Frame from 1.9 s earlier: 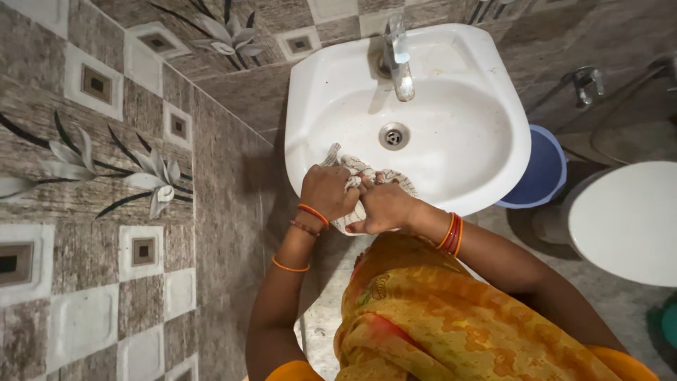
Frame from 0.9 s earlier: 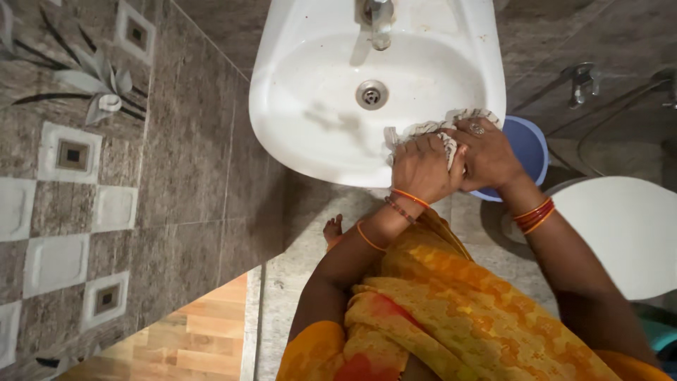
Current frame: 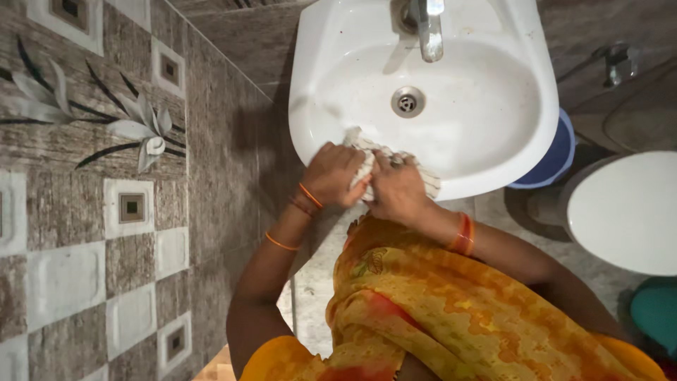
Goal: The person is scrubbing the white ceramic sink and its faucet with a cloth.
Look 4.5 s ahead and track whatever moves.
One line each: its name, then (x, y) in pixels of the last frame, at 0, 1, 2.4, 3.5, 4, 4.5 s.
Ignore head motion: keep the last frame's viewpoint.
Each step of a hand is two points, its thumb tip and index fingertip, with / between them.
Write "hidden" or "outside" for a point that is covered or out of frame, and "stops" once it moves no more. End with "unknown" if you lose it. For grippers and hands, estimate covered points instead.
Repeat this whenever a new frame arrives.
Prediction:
white striped cloth: (376, 167) (435, 174) (364, 161) (457, 172) (480, 149) (379, 158)
left hand: (365, 178)/(362, 158) (438, 177)/(421, 165) (354, 174)/(349, 155) (466, 178)/(438, 167) (489, 169)/(469, 168) (376, 162)/(365, 157)
right hand: (372, 202)/(380, 159) (437, 210)/(438, 170) (356, 201)/(364, 177) (456, 201)/(459, 160) (483, 187)/(475, 139) (370, 205)/(374, 177)

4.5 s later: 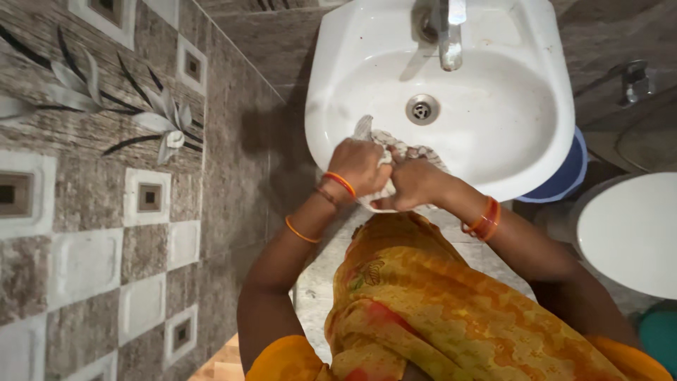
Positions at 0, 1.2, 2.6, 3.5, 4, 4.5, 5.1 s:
white striped cloth: (389, 162) (451, 178) (375, 163) (440, 179) (523, 157) (473, 180) (375, 164)
left hand: (386, 166)/(375, 161) (454, 182)/(438, 179) (362, 169)/(357, 159) (443, 185)/(429, 175) (541, 172)/(517, 163) (472, 200)/(458, 182) (367, 178)/(364, 159)
right hand: (379, 208)/(383, 181) (460, 207)/(454, 175) (358, 203)/(371, 171) (448, 211)/(443, 175) (526, 186)/(520, 153) (463, 214)/(470, 175) (356, 206)/(374, 180)

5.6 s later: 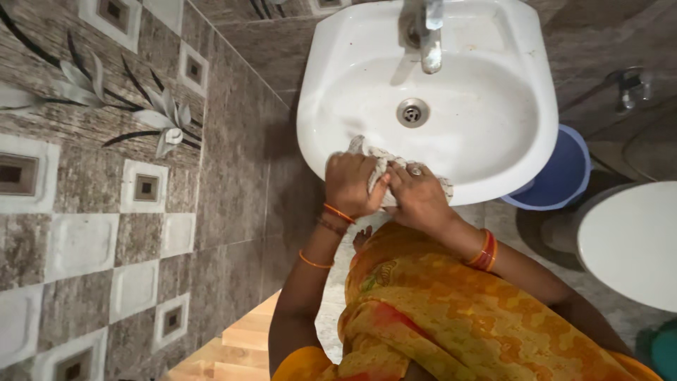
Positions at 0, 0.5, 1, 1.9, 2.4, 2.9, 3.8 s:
white striped cloth: (385, 171) (489, 165) (487, 167) (359, 162) (403, 187) (483, 170) (421, 185)
left hand: (386, 176)/(376, 164) (500, 175)/(478, 168) (490, 189)/(478, 169) (351, 169)/(352, 155) (411, 216)/(395, 167) (484, 204)/(472, 161) (410, 217)/(408, 172)
right hand: (389, 208)/(388, 170) (500, 197)/(489, 156) (488, 196)/(487, 158) (345, 200)/(359, 165) (416, 216)/(412, 176) (502, 197)/(487, 166) (421, 217)/(416, 172)

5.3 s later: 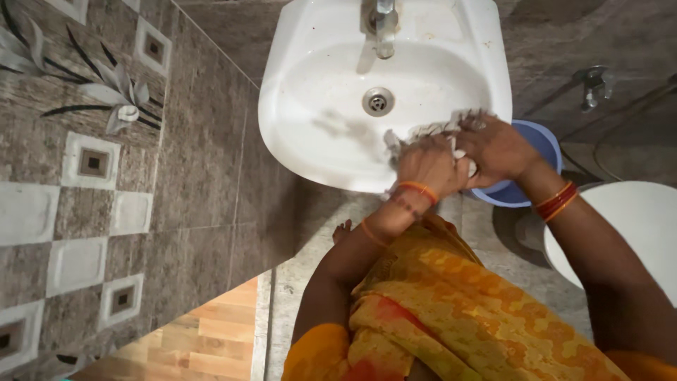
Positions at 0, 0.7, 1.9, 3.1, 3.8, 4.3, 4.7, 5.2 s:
white striped cloth: (446, 142) (396, 158) (339, 152) (383, 163) (307, 141) (342, 158) (425, 168) (452, 152)
left hand: (464, 158)/(443, 149) (393, 175)/(384, 158) (353, 167)/(339, 152) (374, 171)/(367, 162) (295, 137)/(294, 131) (335, 161)/(330, 151) (418, 171)/(408, 164) (452, 170)/(440, 161)
right hand: (459, 180)/(446, 138) (398, 189)/(403, 156) (349, 188)/(351, 156) (384, 197)/(387, 180) (299, 183)/(306, 140) (359, 196)/(351, 159) (437, 197)/(423, 167) (455, 191)/(452, 151)

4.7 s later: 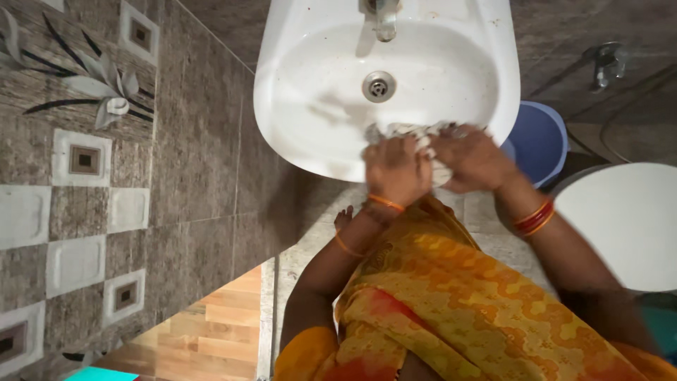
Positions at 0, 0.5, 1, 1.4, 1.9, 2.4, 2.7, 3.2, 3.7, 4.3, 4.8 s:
white striped cloth: (428, 149) (456, 132) (364, 149) (315, 135) (319, 134) (381, 152) (437, 128) (421, 132) (331, 134) (315, 131) (376, 149)
left hand: (421, 152)/(411, 145) (456, 150)/(444, 141) (350, 154)/(346, 144) (300, 137)/(300, 126) (309, 132)/(307, 124) (375, 147)/(366, 141) (443, 142)/(431, 137) (415, 149)/(407, 137) (313, 135)/(315, 125) (306, 131)/(303, 123) (374, 144)/(360, 144)
right hand: (440, 179)/(426, 148) (458, 172)/(455, 130) (364, 182)/(367, 149) (305, 181)/(315, 144) (321, 181)/(327, 136) (394, 188)/(383, 152) (452, 173)/(444, 133) (404, 172)/(422, 130) (311, 175)/(328, 136) (313, 177)/(320, 131) (386, 189)/(379, 145)

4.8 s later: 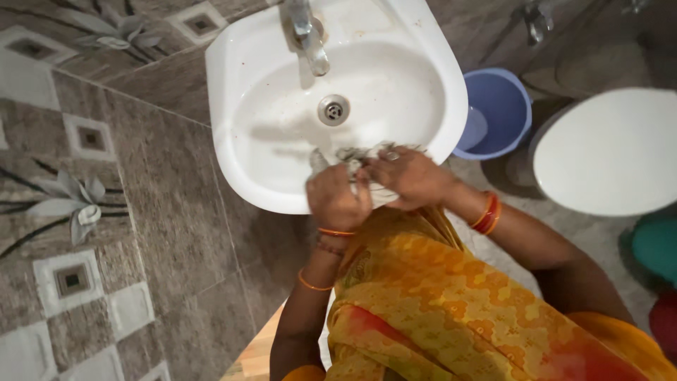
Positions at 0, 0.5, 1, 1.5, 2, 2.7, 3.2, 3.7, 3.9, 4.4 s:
white striped cloth: (364, 173) (411, 140) (368, 166) (295, 164) (324, 169) (432, 120) (408, 148) (295, 174) (289, 170) (312, 170)
left hand: (361, 170)/(348, 173) (416, 146)/(403, 149) (366, 180)/(354, 172) (287, 165)/(280, 165) (332, 174)/(319, 176) (453, 117)/(437, 122) (413, 156)/(396, 155) (291, 183)/(279, 178) (283, 180)/(273, 171) (313, 181)/(301, 174)
right hand: (386, 204)/(365, 167) (414, 174)/(411, 142) (372, 207)/(369, 172) (282, 214)/(308, 180) (330, 209)/(331, 174) (452, 149)/(438, 118) (415, 179)/(411, 143) (294, 218)/(302, 179) (291, 216)/(300, 173) (325, 205)/(319, 169)

